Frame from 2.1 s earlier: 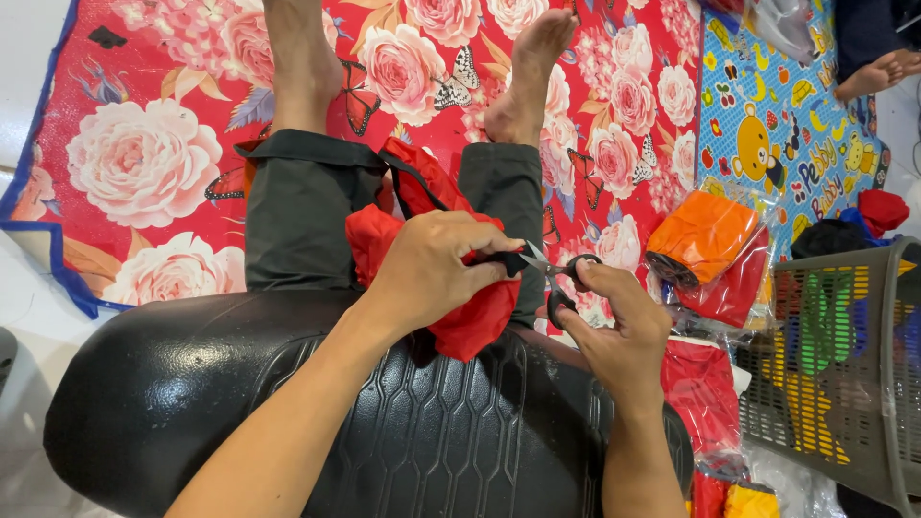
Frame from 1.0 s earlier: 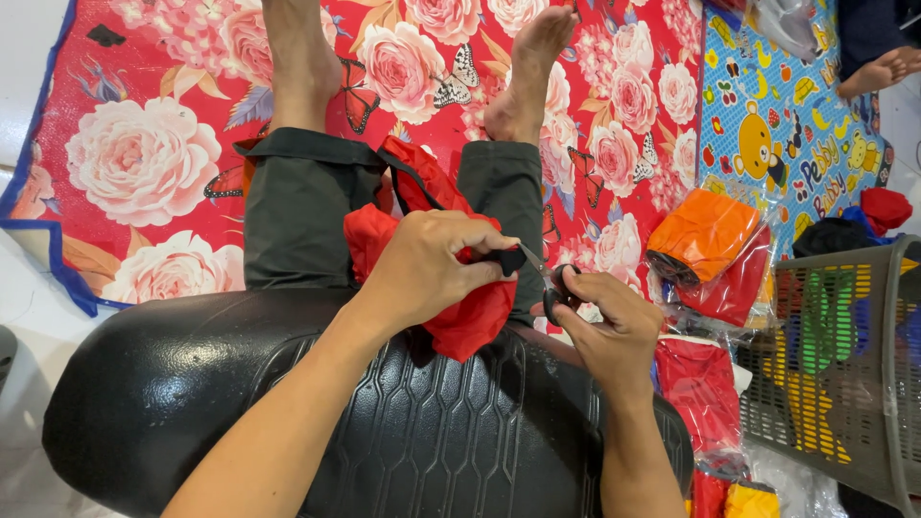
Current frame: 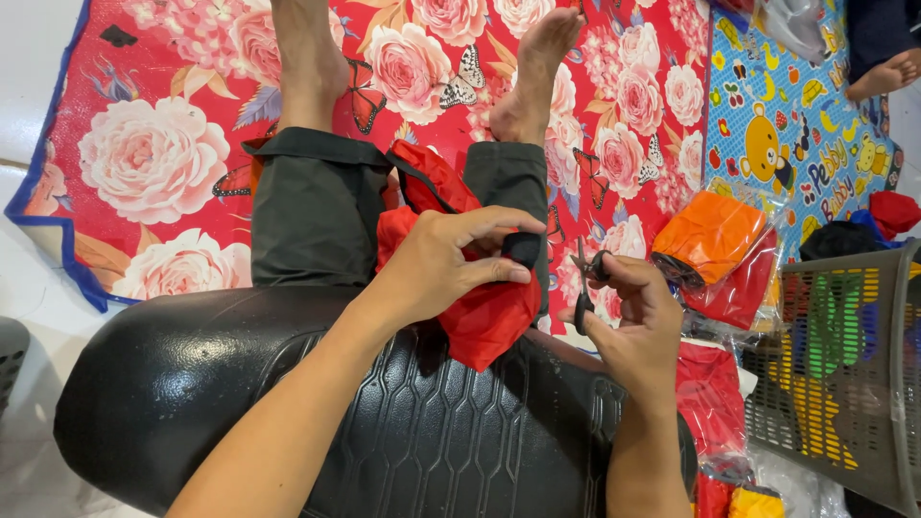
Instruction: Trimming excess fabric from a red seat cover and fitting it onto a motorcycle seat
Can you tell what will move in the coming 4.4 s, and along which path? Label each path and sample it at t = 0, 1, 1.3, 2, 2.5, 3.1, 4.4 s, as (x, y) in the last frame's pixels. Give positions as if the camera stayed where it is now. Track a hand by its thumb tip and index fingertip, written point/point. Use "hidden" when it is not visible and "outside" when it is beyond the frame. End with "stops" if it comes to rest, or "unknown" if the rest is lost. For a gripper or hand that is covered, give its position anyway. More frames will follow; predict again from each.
red seat cover with black elastic trim: (468, 299) (467, 302) (464, 303) (462, 302) (462, 299) (465, 283) (449, 270)
black-handled scissors: (586, 276) (563, 287) (559, 289) (557, 288) (591, 296) (424, 459) (429, 456)
left hand: (527, 280)/(535, 230) (531, 290)/(538, 251) (526, 290)/(533, 248) (518, 287)/(523, 250) (518, 282)/(526, 242) (493, 252)/(514, 201) (524, 317)/(547, 230)
right hand: (562, 307)/(606, 259) (562, 314)/(587, 275) (560, 315)/(582, 279) (556, 305)/(576, 284) (579, 312)/(601, 288) (440, 452)/(432, 440) (540, 279)/(544, 261)

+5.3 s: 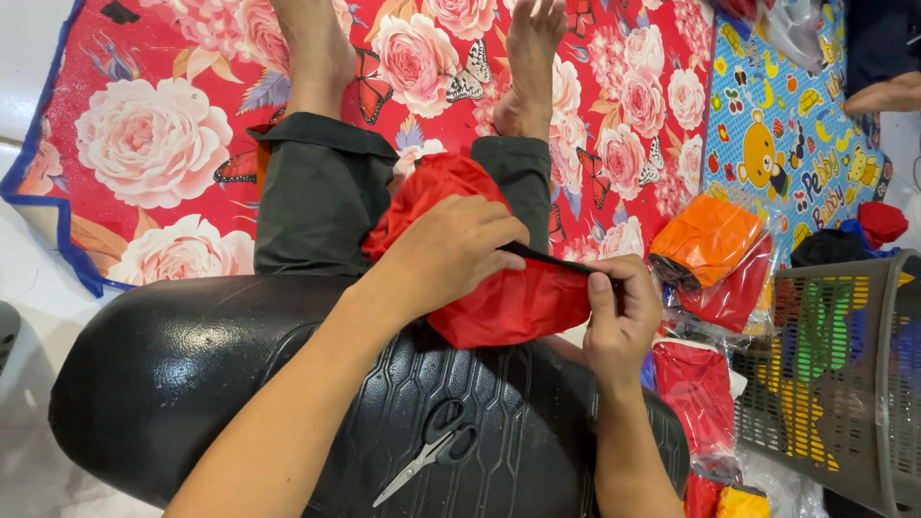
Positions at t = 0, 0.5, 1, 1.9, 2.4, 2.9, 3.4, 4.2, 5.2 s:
red seat cover with black elastic trim: (497, 281) (495, 295) (497, 283) (511, 262) (514, 271) (508, 276) (499, 273) (524, 268) (535, 254)
left hand: (527, 257)/(519, 238) (508, 257)/(532, 254) (501, 254)/(511, 220) (389, 176)/(409, 163) (503, 237)/(526, 207) (504, 238)/(507, 235) (484, 228)/(504, 181) (476, 188)/(479, 191) (389, 140)/(403, 119)
right hand: (597, 272)/(588, 269) (558, 295)/(556, 281) (576, 278)/(581, 275) (685, 270)/(668, 269) (612, 283)/(606, 279) (610, 287)/(603, 286) (591, 270)/(587, 259) (649, 268)/(660, 242) (714, 282)/(709, 280)

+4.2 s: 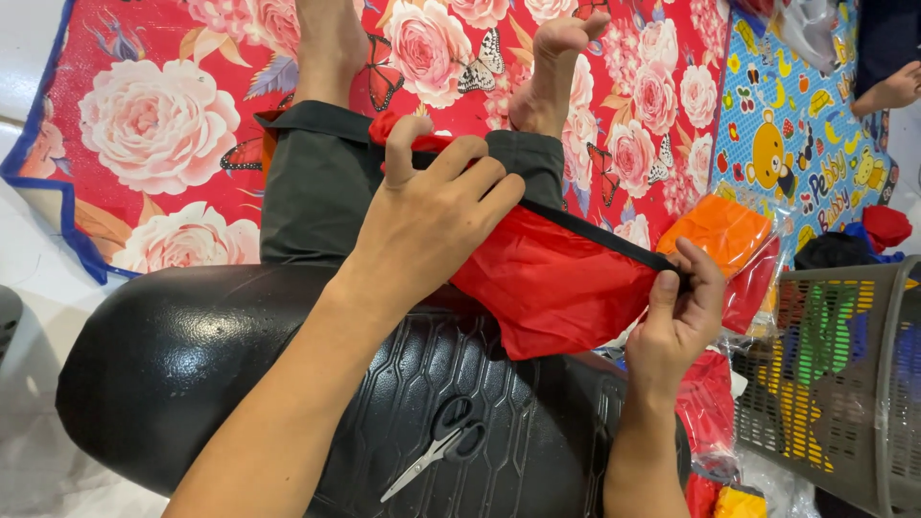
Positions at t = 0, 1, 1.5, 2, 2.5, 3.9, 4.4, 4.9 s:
red seat cover with black elastic trim: (540, 266) (553, 253) (550, 252) (510, 260) (511, 267) (488, 233) (493, 240) (531, 257)
left hand: (496, 182)/(499, 186) (407, 130)/(424, 108) (470, 205)/(476, 188) (461, 160)/(451, 195) (474, 250)/(463, 224) (412, 138)/(385, 116) (441, 160)/(413, 143) (497, 205)/(462, 201)
right hand: (668, 271)/(681, 245) (734, 288)/(730, 287) (681, 283)/(686, 268) (650, 277)/(632, 261) (645, 280)/(630, 267) (640, 262)/(648, 256) (632, 255)/(647, 239) (669, 252)/(679, 221)

